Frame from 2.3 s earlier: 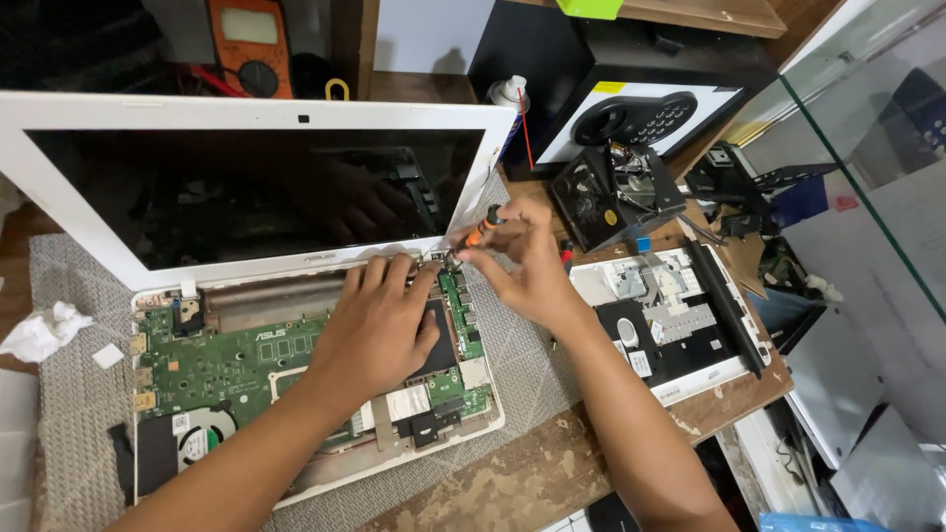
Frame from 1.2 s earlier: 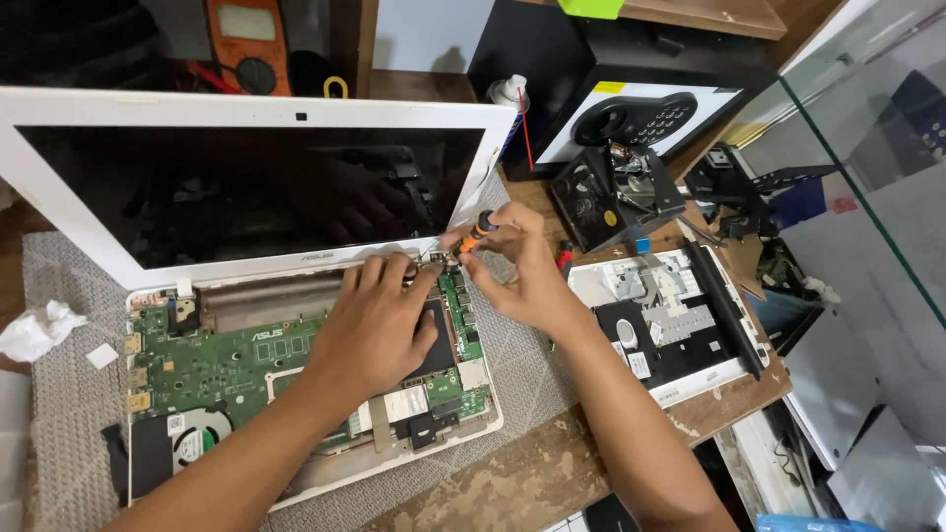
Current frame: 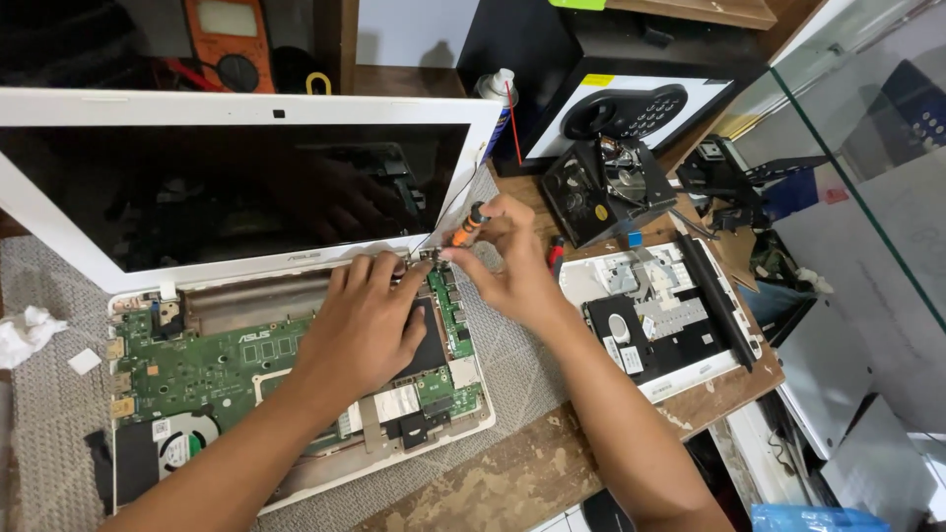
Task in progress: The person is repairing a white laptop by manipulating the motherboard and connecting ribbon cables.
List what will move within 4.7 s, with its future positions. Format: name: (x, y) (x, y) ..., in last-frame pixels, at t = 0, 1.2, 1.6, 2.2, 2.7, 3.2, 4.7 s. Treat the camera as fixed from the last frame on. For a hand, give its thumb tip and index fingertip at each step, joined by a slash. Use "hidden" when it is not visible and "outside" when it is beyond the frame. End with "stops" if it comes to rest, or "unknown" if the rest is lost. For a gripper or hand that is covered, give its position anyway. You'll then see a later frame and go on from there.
orange and black screwdriver: (466, 231) (497, 280) (495, 276) (492, 269) (492, 269) hidden (508, 271)
left hand: (417, 314)/(424, 272) (399, 299)/(413, 286) (402, 297)/(416, 290) (402, 289)/(405, 287) (400, 295)/(406, 290) (401, 301)/(406, 292) (394, 305)/(423, 277)
right hand: (445, 253)/(483, 209) (472, 238)/(467, 221) (468, 252)/(457, 219) (463, 251)/(460, 221) (460, 239)/(463, 213) (451, 247)/(457, 226) (495, 229)/(507, 218)

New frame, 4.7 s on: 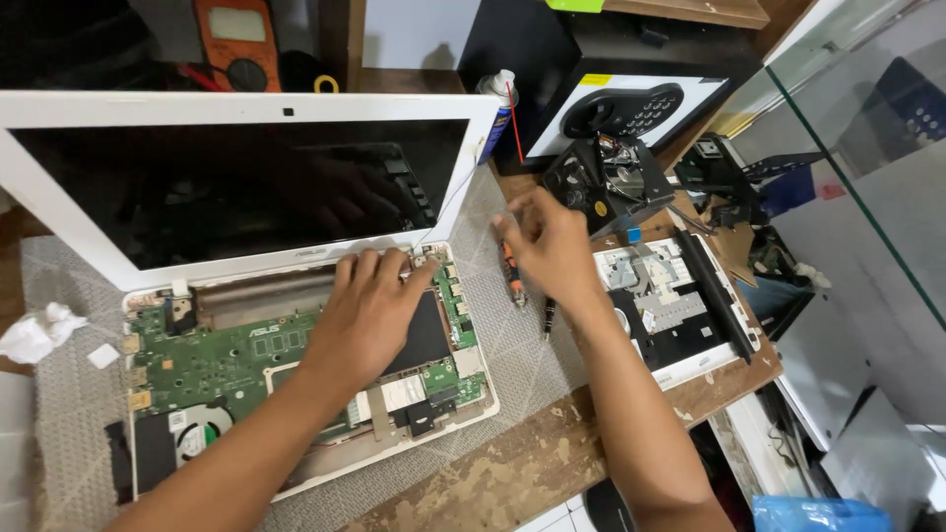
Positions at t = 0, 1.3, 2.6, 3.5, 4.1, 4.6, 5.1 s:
orange and black screwdriver: (510, 266) (468, 225) (472, 239) (350, 300) (349, 315) (351, 311) (342, 320)
left hand: (400, 300)/(427, 272) (410, 294)/(419, 270) (401, 310)/(410, 273) (269, 370)/(269, 367) (259, 373)/(263, 365) (258, 374)/(263, 358) (265, 366)/(268, 368)
right hand: (497, 225)/(509, 214) (460, 238)/(479, 189) (442, 255)/(509, 192) (335, 307)/(409, 222) (329, 324)/(399, 241) (332, 323)/(399, 241) (319, 329)/(381, 252)

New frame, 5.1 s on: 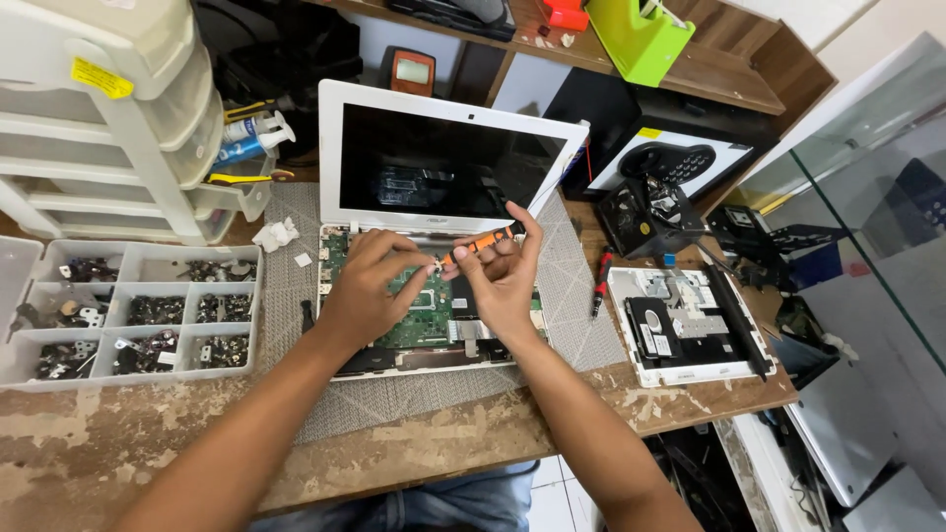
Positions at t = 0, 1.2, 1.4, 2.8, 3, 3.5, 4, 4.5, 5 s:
left hand: (426, 267)/(431, 265) (418, 260)/(423, 260) (419, 264)/(426, 263) (417, 268)/(426, 240) (417, 267)/(424, 240) (426, 271)/(428, 239) (428, 268)/(427, 257) (428, 264)/(427, 262) (425, 264)/(425, 264)
right hand: (461, 250)/(511, 205) (469, 246)/(520, 203) (476, 244)/(526, 202) (476, 243)/(530, 199) (475, 245)/(529, 198) (483, 238)/(537, 187) (489, 234)/(533, 189) (483, 237)/(535, 188) (484, 244)/(535, 190)

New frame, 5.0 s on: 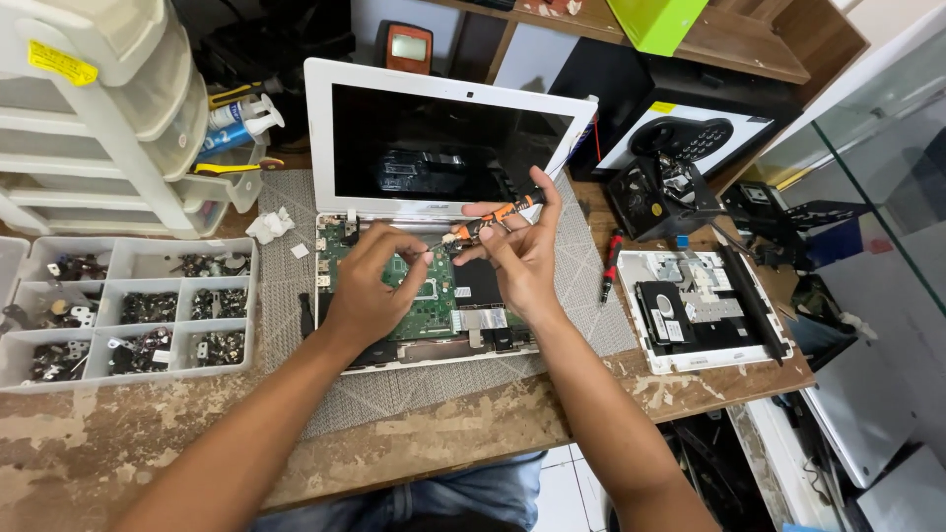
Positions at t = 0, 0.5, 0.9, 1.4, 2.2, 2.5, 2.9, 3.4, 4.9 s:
orange and black screwdriver: (489, 220) (489, 220) (489, 219) (486, 220) (522, 209) (553, 193) (591, 193) (588, 203) (567, 213)
left hand: (426, 253)/(425, 253) (438, 267)/(425, 244) (436, 266)/(426, 248) (433, 270)/(429, 249) (443, 281)/(435, 245) (447, 284)/(450, 254) (514, 298)/(511, 261) (542, 309)/(541, 272) (538, 307)/(534, 278)
right hand: (487, 230)/(541, 171) (486, 225)/(538, 173) (484, 226)/(536, 175) (483, 225)/(532, 175) (523, 204)/(586, 156) (544, 196)/(618, 143) (589, 191)/(642, 145) (577, 210)/(614, 168) (558, 223)/(578, 185)

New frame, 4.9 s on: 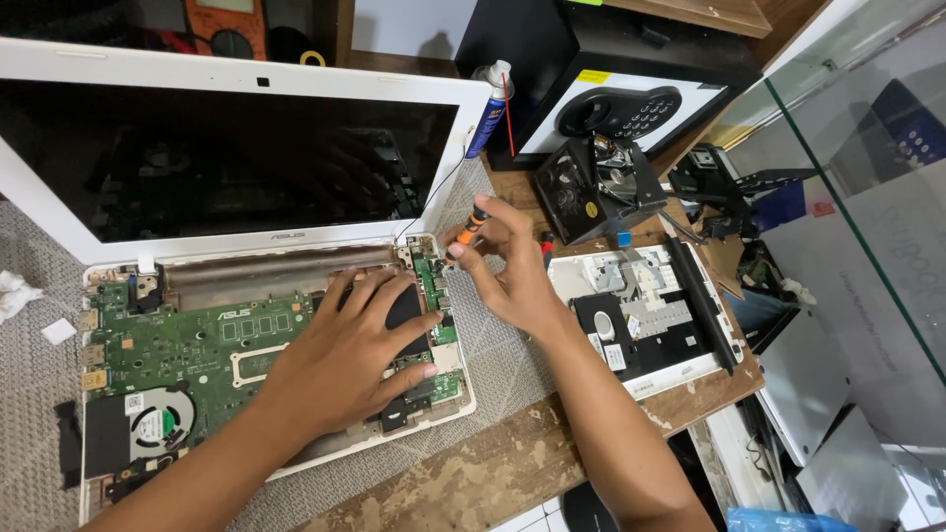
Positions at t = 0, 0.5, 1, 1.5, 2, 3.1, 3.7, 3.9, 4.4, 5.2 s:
right hand: (456, 249)/(477, 199) (458, 255)/(469, 209) (465, 254)/(487, 205) (450, 261)/(477, 210) (454, 265)/(471, 216) (455, 257)/(495, 221) (456, 256)/(500, 224) (454, 258)/(494, 222) (457, 255)/(501, 223) (448, 256)/(486, 216)

